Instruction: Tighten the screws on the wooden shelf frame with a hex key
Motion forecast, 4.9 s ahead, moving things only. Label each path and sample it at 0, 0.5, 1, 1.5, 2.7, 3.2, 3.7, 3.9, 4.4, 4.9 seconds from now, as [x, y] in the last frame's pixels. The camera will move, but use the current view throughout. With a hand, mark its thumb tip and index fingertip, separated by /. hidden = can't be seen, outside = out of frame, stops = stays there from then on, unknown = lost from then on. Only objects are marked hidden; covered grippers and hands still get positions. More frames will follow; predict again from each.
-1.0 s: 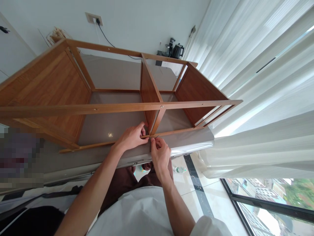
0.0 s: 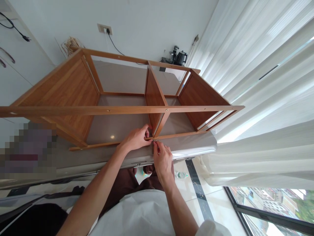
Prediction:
small metal hex key: [155, 142] [154, 141] [154, 140] [155, 140] [153, 141] [154, 141] [154, 141] [154, 142] [175, 155] [181, 162]
left hand: [152, 140]/[152, 131] [151, 140]/[151, 132] [151, 140]/[151, 132] [151, 141]/[151, 132] [152, 140]/[152, 131] [151, 140]/[152, 130] [151, 141]/[152, 131] [151, 141]/[151, 132] [152, 140]/[150, 138] [143, 140]/[140, 140]
right hand: [156, 144]/[154, 146] [155, 143]/[153, 144] [157, 141]/[155, 143] [158, 141]/[156, 143] [154, 144]/[153, 143] [155, 142]/[154, 143] [156, 142]/[154, 143] [156, 143]/[155, 144] [176, 156]/[174, 157] [184, 163]/[181, 164]

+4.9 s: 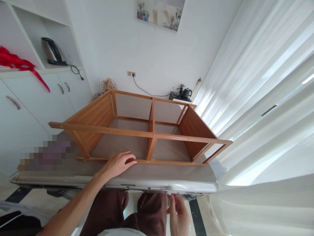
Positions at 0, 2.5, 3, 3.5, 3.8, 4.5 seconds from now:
small metal hex key: [170, 194] hidden hidden [198, 184] [214, 170] [227, 144]
small dark screw: hidden hidden hidden [156, 119] [222, 148] [224, 146]

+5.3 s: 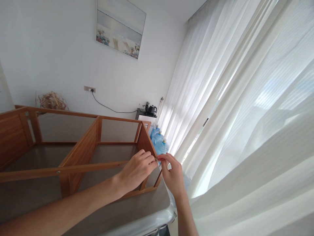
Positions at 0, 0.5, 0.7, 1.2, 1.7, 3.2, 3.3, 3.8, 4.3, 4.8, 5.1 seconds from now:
small metal hex key: hidden hidden hidden hidden [164, 163] [158, 161] stops
left hand: [155, 164]/[154, 167] [157, 161]/[155, 160] [158, 160]/[156, 158] [157, 160]/[154, 156] [158, 164]/[157, 157] [153, 162]/[155, 161] [153, 162]/[156, 160] [152, 161]/[154, 161] [153, 162]/[153, 161] [153, 161]/[155, 159] [155, 161]/[155, 158]
right hand: [163, 159]/[157, 158] [164, 158]/[157, 157] [164, 157]/[158, 156] [163, 157]/[157, 156] [166, 164]/[161, 159] [157, 161]/[155, 166] stops

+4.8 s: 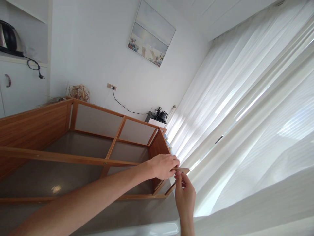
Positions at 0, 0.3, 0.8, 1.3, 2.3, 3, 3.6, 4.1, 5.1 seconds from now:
small metal hex key: [178, 172] [178, 172] [177, 172] [177, 173] [178, 172] [179, 173] [177, 185] [179, 175] [178, 175]
right hand: [178, 172]/[175, 174] [178, 172]/[175, 175] [176, 172]/[176, 175] [177, 174]/[177, 174] [179, 174]/[177, 173] [180, 173]/[177, 174] [179, 189]/[181, 188] [178, 181]/[177, 178] [178, 181]/[176, 178]

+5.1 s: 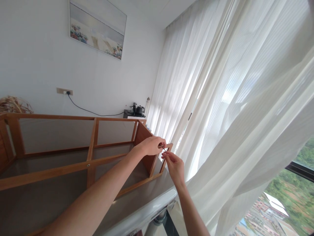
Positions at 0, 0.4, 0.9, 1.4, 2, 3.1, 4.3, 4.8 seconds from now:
right hand: [165, 154]/[163, 154] [164, 154]/[162, 154] [165, 156]/[163, 155] [167, 156]/[163, 154] [162, 154]/[158, 157] stops

